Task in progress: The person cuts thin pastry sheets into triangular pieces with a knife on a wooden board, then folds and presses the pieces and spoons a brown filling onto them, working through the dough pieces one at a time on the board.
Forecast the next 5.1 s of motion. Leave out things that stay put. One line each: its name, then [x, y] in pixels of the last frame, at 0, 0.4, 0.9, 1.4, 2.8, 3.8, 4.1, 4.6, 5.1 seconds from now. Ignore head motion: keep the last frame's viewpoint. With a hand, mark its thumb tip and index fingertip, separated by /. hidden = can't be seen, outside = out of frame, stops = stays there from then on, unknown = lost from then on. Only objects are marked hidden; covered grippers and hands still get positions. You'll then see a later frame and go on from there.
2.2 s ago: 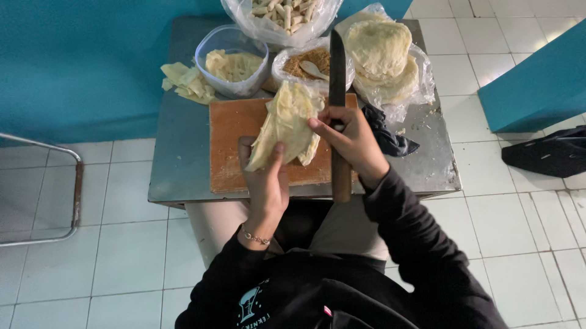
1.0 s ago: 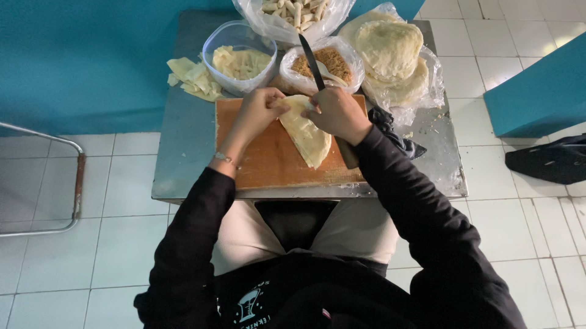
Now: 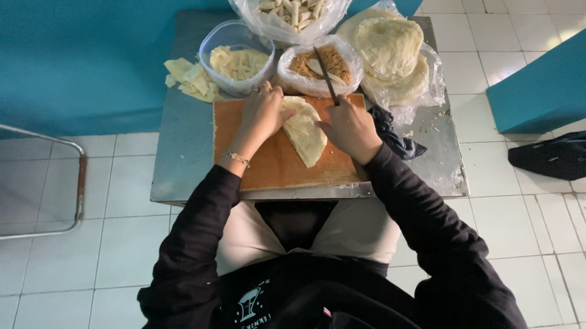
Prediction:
large knife with wooden handle: [341, 111] [332, 96] [340, 89] [348, 154] [317, 178] [316, 180] [319, 182] [318, 182] [314, 175]
ragged stack of pastry sheets: [304, 131] [302, 129] [301, 116] [298, 141] [303, 136] stops
left hand: [295, 114]/[279, 99] [294, 110]/[285, 95] [312, 157]/[291, 109] [280, 143]/[272, 129] [295, 149]/[288, 137] [292, 151]/[288, 130] stops
right hand: [317, 126]/[329, 119] [303, 124]/[304, 85] [301, 121]/[323, 108] [341, 155]/[345, 113] [312, 178]/[308, 135] [311, 179]/[306, 139] [314, 179]/[307, 140] [318, 184]/[310, 144] [310, 174]/[306, 134]

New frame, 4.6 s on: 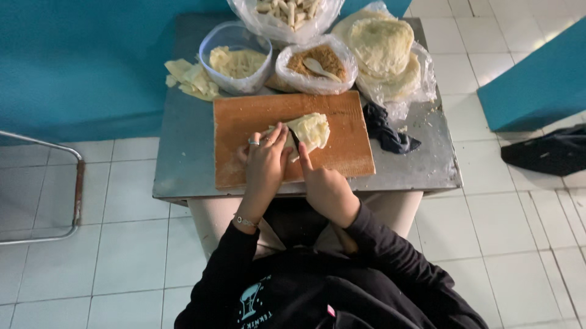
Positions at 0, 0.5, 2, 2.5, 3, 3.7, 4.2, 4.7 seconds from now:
large knife with wooden handle: [316, 181] [312, 174] [324, 192] [325, 196] [322, 189] [312, 178] [319, 170] [377, 145]
ragged stack of pastry sheets: [302, 134] [303, 133] [303, 145] [302, 144] [303, 143] [310, 142] stops
left hand: [290, 149]/[285, 127] [290, 149]/[287, 128] [295, 157]/[276, 132] [291, 149]/[270, 134] [293, 149]/[279, 134] [272, 168]/[259, 160] [262, 150]/[265, 141] [306, 139]/[295, 136]
right hand: [316, 183]/[307, 144] [308, 173]/[303, 134] [318, 206]/[322, 155] [325, 211]/[324, 173] [318, 202]/[316, 165] [309, 193]/[309, 157] [321, 186]/[324, 146] [376, 165]/[388, 123]

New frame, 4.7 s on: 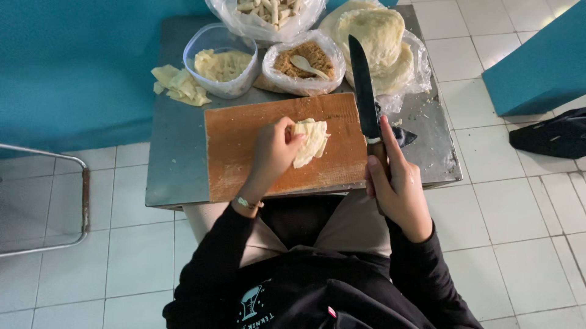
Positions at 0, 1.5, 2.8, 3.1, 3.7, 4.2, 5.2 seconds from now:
large knife with wooden handle: [374, 139] [313, 157] [306, 145] [306, 145] [317, 149] [327, 147] [295, 150]
ragged stack of pastry sheets: [309, 142] [176, 135] stops
smooth stack of pastry sheets: hidden hidden hidden [295, 159] [255, 147] [285, 149] [283, 141]
left hand: [303, 136]/[293, 133] [186, 117]/[175, 93] [291, 141]/[304, 125] [273, 151]/[279, 134] [233, 150]/[224, 121] [262, 133]/[253, 107] [258, 130]/[270, 113]
right hand: [374, 160]/[384, 116] [323, 176]/[318, 139] unknown

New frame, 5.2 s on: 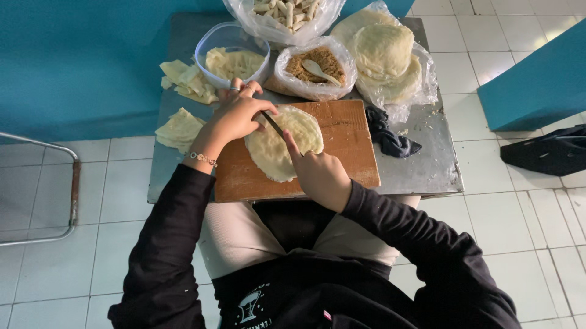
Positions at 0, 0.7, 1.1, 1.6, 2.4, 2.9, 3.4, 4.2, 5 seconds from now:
large knife with wooden handle: [298, 153] [294, 153] [293, 152] [296, 154] [322, 176] [324, 183] [326, 181] [338, 197] [353, 168]
smooth stack of pastry sheets: [285, 143] [284, 144] [282, 147] [284, 145] [286, 143] [288, 143] [286, 140] [284, 142] [287, 122]
left hand: [260, 131]/[273, 115] [261, 144]/[281, 121] [259, 148]/[280, 122] [260, 143]/[282, 121] [262, 141]/[283, 118] [272, 156]/[301, 134] [272, 153]/[303, 131] [263, 132]/[251, 122] [263, 138]/[250, 133]
right hand: [306, 167]/[290, 128] [300, 170]/[286, 132] [302, 172]/[287, 132] [303, 173]/[288, 131] [328, 185]/[310, 149] [332, 194]/[316, 157] [336, 193]/[315, 158] [351, 215]/[328, 179] [346, 171]/[333, 149]

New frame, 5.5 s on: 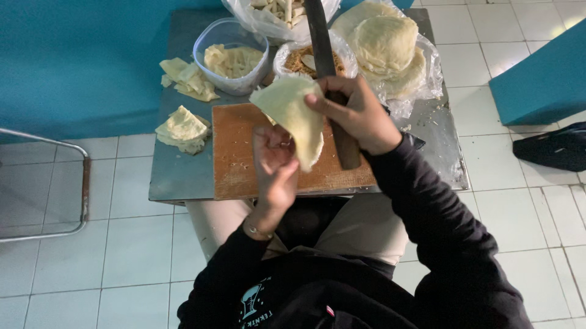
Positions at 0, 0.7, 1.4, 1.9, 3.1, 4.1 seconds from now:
large knife with wooden handle: [331, 82] [324, 100] [331, 102] [331, 111] [311, 80] [307, 156]
smooth stack of pastry sheets: [295, 114] [298, 138] [298, 130] [300, 134] [304, 139] [283, 129]
left hand: [288, 155]/[276, 133] [284, 113]/[284, 99] [278, 108]/[272, 101] [281, 112]/[277, 103] [314, 145]/[295, 115] [264, 128]/[260, 116]
right hand: [312, 102]/[313, 108] [308, 125]/[316, 119] [313, 136]/[325, 123] [315, 141]/[329, 136] [306, 134]/[306, 111] [310, 168]/[303, 129]

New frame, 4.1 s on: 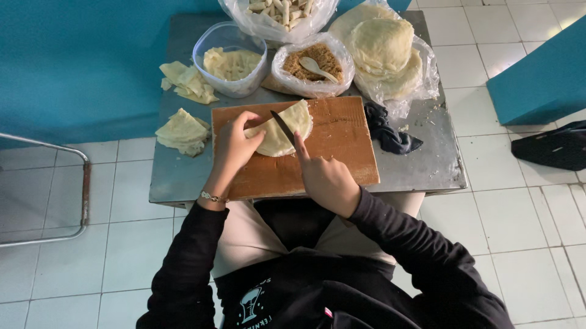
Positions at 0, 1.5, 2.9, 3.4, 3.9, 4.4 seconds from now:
large knife with wooden handle: [307, 157] [302, 151] [329, 181] [316, 185] [364, 169] [373, 167]
smooth stack of pastry sheets: [282, 131] [288, 128] [275, 133] [272, 136] [292, 125] [291, 127]
left hand: [264, 130]/[260, 118] [274, 136]/[270, 123] [262, 143]/[258, 126] [256, 142]/[255, 127] [289, 117]/[276, 118] [289, 130]/[265, 118]
right hand: [310, 170]/[302, 131] [308, 166]/[294, 129] [344, 199]/[322, 163] [320, 186]/[301, 149] [358, 170]/[356, 123] [367, 170]/[366, 123]

